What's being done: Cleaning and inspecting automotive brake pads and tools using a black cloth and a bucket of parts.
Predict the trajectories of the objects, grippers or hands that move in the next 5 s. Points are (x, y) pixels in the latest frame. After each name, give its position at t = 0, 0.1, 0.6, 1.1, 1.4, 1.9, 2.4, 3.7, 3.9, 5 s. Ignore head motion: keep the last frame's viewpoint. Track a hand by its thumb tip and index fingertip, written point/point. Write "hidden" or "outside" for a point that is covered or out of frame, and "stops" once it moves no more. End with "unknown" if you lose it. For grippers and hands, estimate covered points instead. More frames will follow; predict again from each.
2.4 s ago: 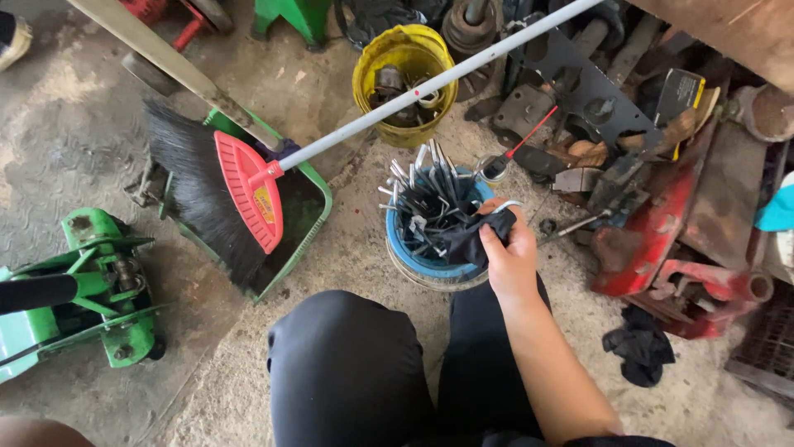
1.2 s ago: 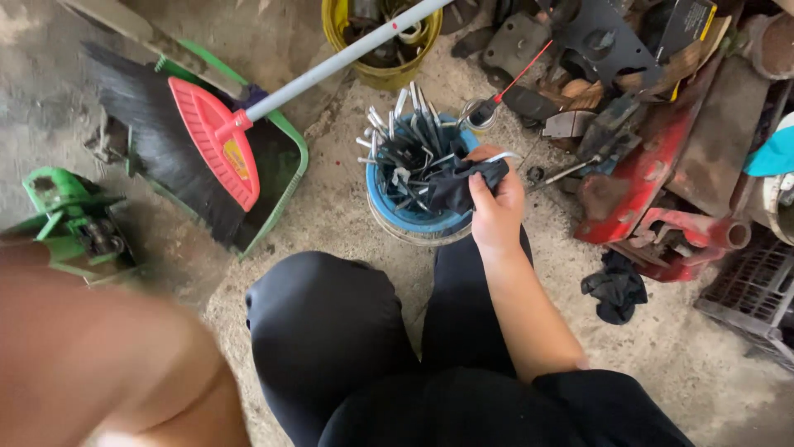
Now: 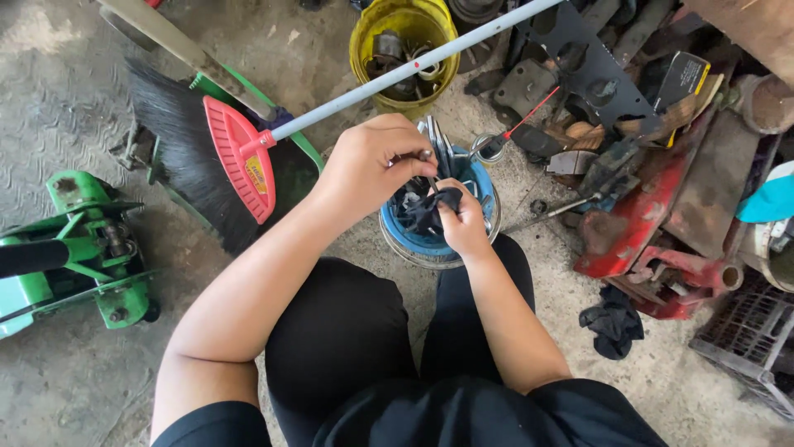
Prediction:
black cloth: (434, 207) (438, 203) (452, 187) (450, 204) (497, 207) (491, 212) (495, 211) (464, 202) (488, 199) (478, 159)
small hex key: (431, 181) (432, 177) (436, 177) (436, 176) (440, 154) (465, 163) (462, 141) hidden hidden hidden
large hex key: hidden hidden hidden hidden (443, 202) (443, 202) (443, 202) (435, 202) (439, 199) (463, 154)
left hand: (425, 169)/(428, 155) (425, 166)/(428, 154) (429, 186)/(440, 174) (425, 170)/(430, 157) (436, 164)/(444, 156) (462, 166)/(474, 159) (471, 145)/(474, 120) (416, 163)/(420, 149) (422, 197)/(433, 160) (431, 196)/(430, 221)
right hand: (434, 199)/(433, 197) (440, 197)/(439, 193) (449, 189)/(456, 162) (461, 201)/(464, 195) (517, 204)/(516, 194) (513, 208)/(512, 200) (520, 206)/(519, 195) (458, 208)/(464, 194) (476, 211)/(486, 197) (523, 148)/(511, 89)

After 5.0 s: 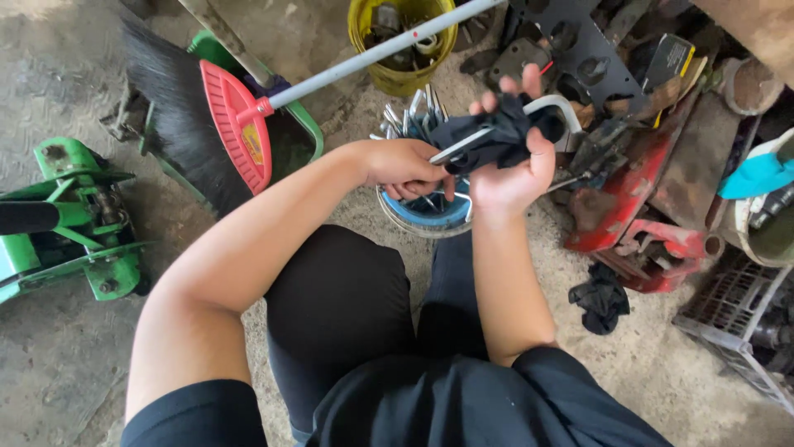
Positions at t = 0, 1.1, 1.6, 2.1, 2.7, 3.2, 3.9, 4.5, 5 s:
black cloth: (499, 137) (443, 165) (434, 211) (452, 224) (442, 162) (458, 184) (445, 180) (453, 158) (453, 186)
large hex key: (484, 132) (450, 118) (412, 139) (426, 143) (437, 133) (435, 132) (427, 132) (440, 141) (430, 137)
left hand: (448, 175)/(446, 200) (457, 125)/(460, 117) (403, 68)/(411, 91) (419, 81)/(434, 94) (446, 112)/(453, 114) (429, 102)/(441, 98) (424, 96)/(433, 98) (449, 124)/(459, 124) (426, 96)/(438, 99)
right hand: (547, 125)/(534, 68) (431, 151)/(436, 134) (428, 194)/(412, 196) (448, 184)/(431, 195) (428, 162)/(434, 141) (452, 179)/(447, 168) (438, 176)/(431, 164) (452, 157)/(453, 135) (440, 179)/(436, 173)

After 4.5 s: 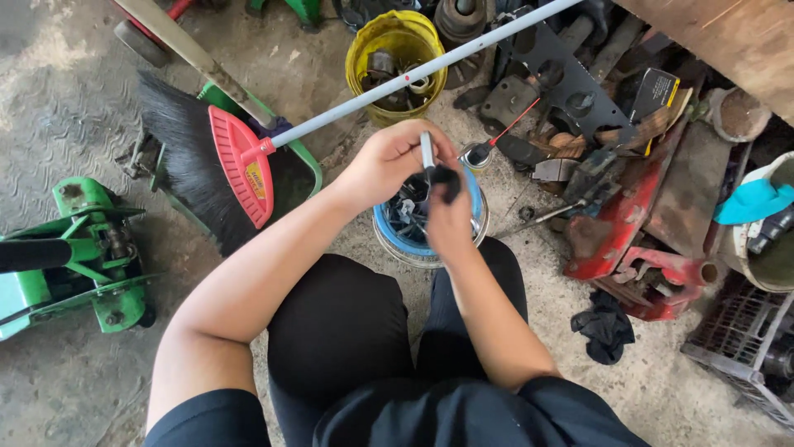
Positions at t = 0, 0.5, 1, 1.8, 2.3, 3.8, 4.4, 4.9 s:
black cloth: (444, 183) (445, 209) (435, 199) (437, 220) (441, 189) (436, 221) (442, 206) (483, 181)
large hex key: (429, 166) (421, 163) (431, 172) (422, 173) (423, 166) (412, 159) (426, 129) (438, 165)
left hand: (436, 151)/(445, 151) (414, 126)/(425, 129) (435, 147)/(450, 148) (419, 137)/(433, 137) (440, 161)/(452, 165) (391, 105)/(418, 118) (429, 146)/(447, 134) (428, 177)/(439, 160)
right hand: (442, 182)/(443, 161) (433, 202)/(429, 197) (426, 190)/(422, 184) (426, 213)/(423, 211) (429, 180)/(425, 181) (437, 200)/(422, 208) (476, 181)/(449, 175) (537, 148)/(482, 140)

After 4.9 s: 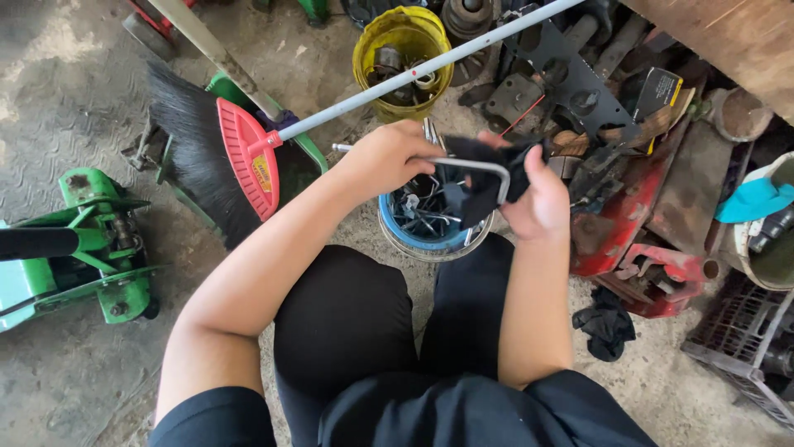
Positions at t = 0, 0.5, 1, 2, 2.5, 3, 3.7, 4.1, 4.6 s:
black cloth: (486, 176) (515, 194) (494, 199) (542, 180) (501, 151) (475, 138) (485, 133) (522, 198) (504, 208)
large hex key: (440, 160) (444, 159) (441, 179) (474, 180) (461, 136) (451, 138) (457, 142) (469, 135) (469, 135)
left hand: (431, 172)/(442, 155) (439, 170)/(452, 160) (427, 178)/(450, 177) (440, 183)/(465, 143) (438, 166)/(451, 133) (437, 158)/(448, 130) (435, 158)/(443, 131) (438, 157)/(444, 127) (443, 144)/(468, 151)
right hand: (541, 143)/(485, 136) (538, 164)/(507, 159) (499, 179)/(479, 172) (501, 162)/(524, 166) (475, 144)/(493, 140) (467, 145)/(474, 124) (471, 138)/(482, 121) (566, 188)/(547, 180) (553, 206)/(529, 193)

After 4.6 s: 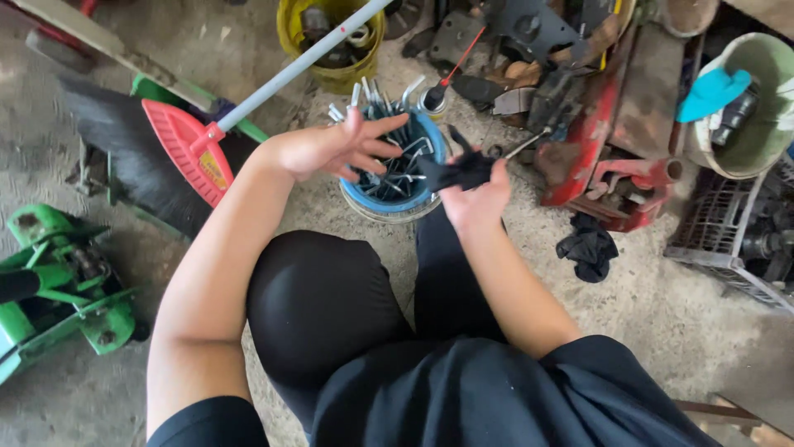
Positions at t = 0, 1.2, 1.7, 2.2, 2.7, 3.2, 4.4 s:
black cloth: (459, 170) (421, 167) (401, 159) (394, 119) (393, 111) (424, 77) (528, 78)
gray brake pad: (514, 102) (514, 102) (514, 102) (514, 102) (514, 102) (514, 102) (503, 159)
left hand: (356, 116)/(399, 119) (385, 161)/(403, 162) (390, 167)/(401, 156) (377, 136)/(383, 113) (379, 127)/(385, 107) (420, 86)/(416, 68) (516, 70)/(538, 55)
right hand: (507, 159)/(480, 150) (445, 174)/(450, 133) (395, 198)/(423, 128) (430, 157)/(452, 137) (424, 162)/(436, 158) (460, 63)/(439, 56) (489, 156)/(500, 154)

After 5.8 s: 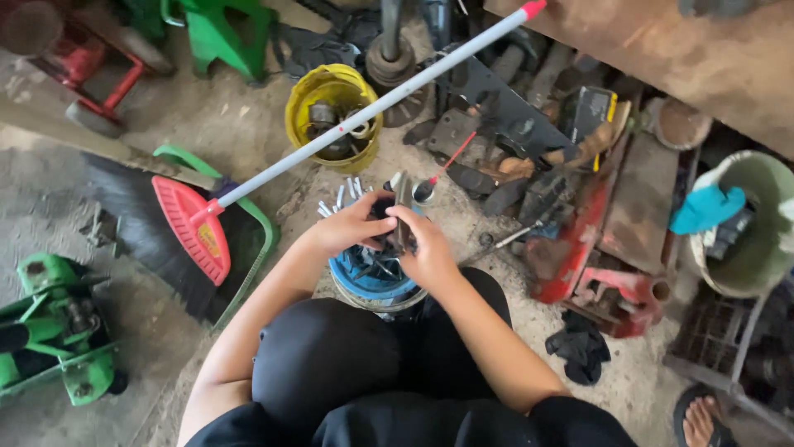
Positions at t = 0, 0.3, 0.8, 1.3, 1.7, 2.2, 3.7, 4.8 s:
black cloth: (383, 217) (392, 222) (385, 246) (399, 252) (379, 232) (374, 228) (398, 235) (394, 232)
gray brake pad: (402, 209) (367, 221) (356, 247) (363, 252) (358, 245) (359, 245) (369, 249) (361, 247)
left hand: (390, 220)/(396, 201) (354, 226)/(370, 201) (351, 247)/(378, 229) (360, 236)/(386, 231) (333, 202)/(381, 227) (335, 211)/(374, 203) (344, 214)/(372, 202) (339, 216)/(364, 198)
right hand: (403, 241)/(393, 207) (372, 257)/(348, 221) (387, 251)/(399, 204) (400, 250)/(404, 232) (390, 247)/(393, 216) (370, 248)/(360, 238) (392, 228)/(388, 225) (385, 230)/(384, 219)

